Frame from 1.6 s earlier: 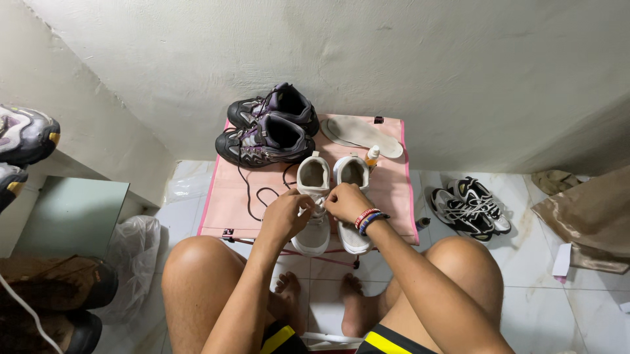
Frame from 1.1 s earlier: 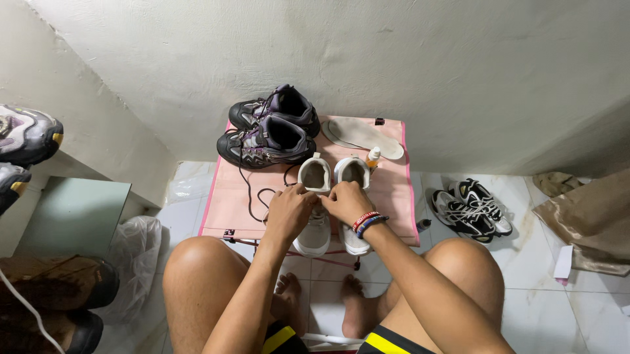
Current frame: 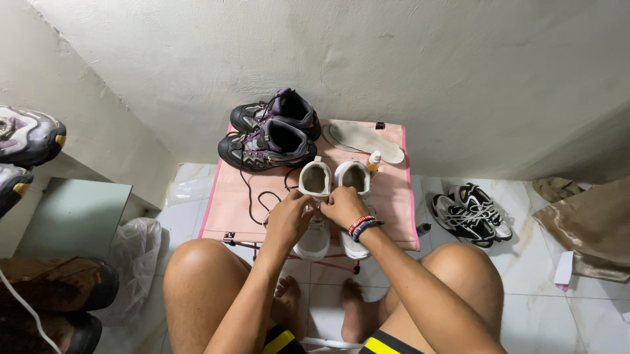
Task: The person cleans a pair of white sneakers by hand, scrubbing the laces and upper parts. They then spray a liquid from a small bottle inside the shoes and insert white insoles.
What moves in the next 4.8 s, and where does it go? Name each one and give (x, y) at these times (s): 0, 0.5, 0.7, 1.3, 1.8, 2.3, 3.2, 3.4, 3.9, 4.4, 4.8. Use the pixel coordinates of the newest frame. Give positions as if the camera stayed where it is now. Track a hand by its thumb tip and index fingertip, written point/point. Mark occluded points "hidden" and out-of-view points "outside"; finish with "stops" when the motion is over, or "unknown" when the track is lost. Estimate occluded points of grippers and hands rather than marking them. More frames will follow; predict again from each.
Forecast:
left hand: (310, 211)/(314, 208) (312, 205)/(310, 203) (304, 208)/(301, 207) (305, 204)/(299, 203) (305, 206)/(304, 207) (294, 197)/(295, 201) (303, 218)/(302, 212) (312, 218)/(303, 211) (309, 217)/(302, 213) (311, 217)/(306, 218) (311, 217)/(307, 219)
right hand: (322, 205)/(329, 213) (323, 206)/(330, 214) (323, 205)/(329, 214) (318, 201)/(320, 204) (318, 201)/(320, 193) (320, 199)/(321, 194) (314, 209)/(317, 209) (316, 209)/(320, 211) stops

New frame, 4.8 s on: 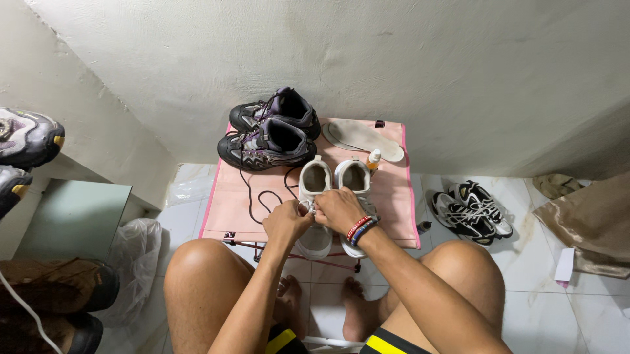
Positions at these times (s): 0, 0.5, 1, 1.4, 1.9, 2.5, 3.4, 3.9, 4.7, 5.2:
left hand: (312, 216)/(308, 218) (302, 204)/(302, 207) (298, 198)/(305, 202) (309, 206)/(298, 196) (318, 209)/(311, 195) (314, 200)/(313, 192) (299, 202)/(296, 198) (305, 209)/(299, 197) (307, 218)/(313, 219) (308, 218)/(311, 216)
right hand: (317, 211)/(322, 212) (327, 195)/(328, 195) (324, 196)/(324, 191) (330, 197)/(332, 193) (334, 199)/(334, 200) (335, 200)/(336, 204) (329, 199)/(332, 197) (334, 207)/(337, 212) (326, 221)/(326, 219) (327, 218)/(329, 219)

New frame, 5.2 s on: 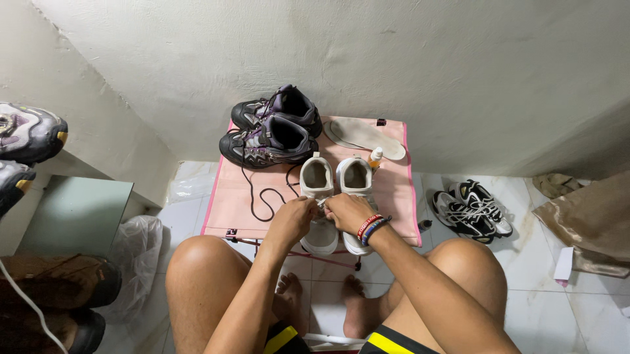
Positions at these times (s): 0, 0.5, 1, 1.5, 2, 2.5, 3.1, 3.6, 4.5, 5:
left hand: (309, 215)/(313, 214) (312, 223)/(318, 218) (309, 231)/(311, 217) (311, 218)/(318, 215) (311, 216)/(315, 216) (313, 213)/(318, 207) (315, 213)/(315, 212) (317, 213)/(317, 213) (307, 207)/(306, 209) (305, 217)/(310, 207)

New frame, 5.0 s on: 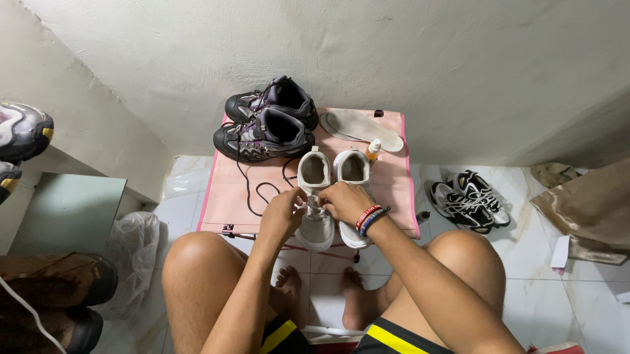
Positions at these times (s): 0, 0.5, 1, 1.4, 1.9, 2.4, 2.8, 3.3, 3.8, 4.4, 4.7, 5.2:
left hand: (302, 212)/(306, 201) (305, 209)/(311, 202) (307, 206)/(312, 201) (301, 207)/(306, 199) (308, 209)/(307, 209) (311, 209)/(307, 209) (312, 208)/(309, 209) (313, 209)/(310, 210) (312, 207)/(308, 208) (305, 198)/(307, 196) (317, 196)/(314, 183) (318, 189)/(311, 183)
right hand: (323, 206)/(321, 204) (326, 205)/(322, 203) (326, 206)/(321, 201) (325, 205)/(320, 202) (325, 197)/(323, 195) (316, 201)/(321, 202) (321, 204)/(326, 202) (324, 200)/(324, 198) (326, 200)/(326, 197) (335, 191)/(336, 190) (336, 193)/(336, 193) (335, 195)/(339, 200)

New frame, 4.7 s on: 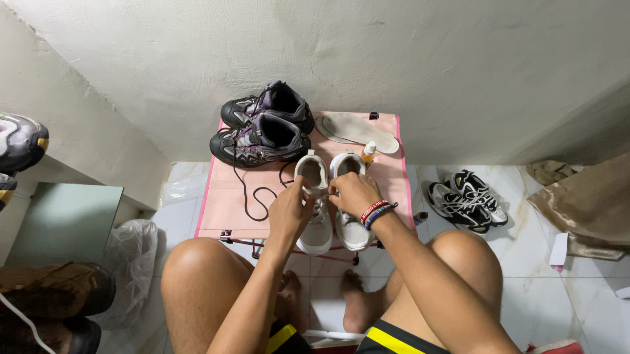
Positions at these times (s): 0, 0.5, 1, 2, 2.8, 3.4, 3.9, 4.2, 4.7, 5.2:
left hand: (313, 199)/(310, 187) (314, 192)/(308, 187) (309, 195)/(302, 185) (321, 201)/(318, 200) (297, 195)/(295, 194) (247, 167)/(249, 160) (282, 177)/(279, 166) (305, 201)/(293, 193) (309, 193)/(309, 187) (294, 209)/(297, 210)
right hand: (332, 196)/(333, 196) (332, 198)/(336, 203) (338, 194)/(340, 199) (331, 196)/(333, 203) (359, 169)/(363, 183) (384, 138)/(384, 155) (368, 144)/(376, 159) (331, 198)/(335, 190) (322, 194)/(324, 190) (336, 207)/(340, 204)

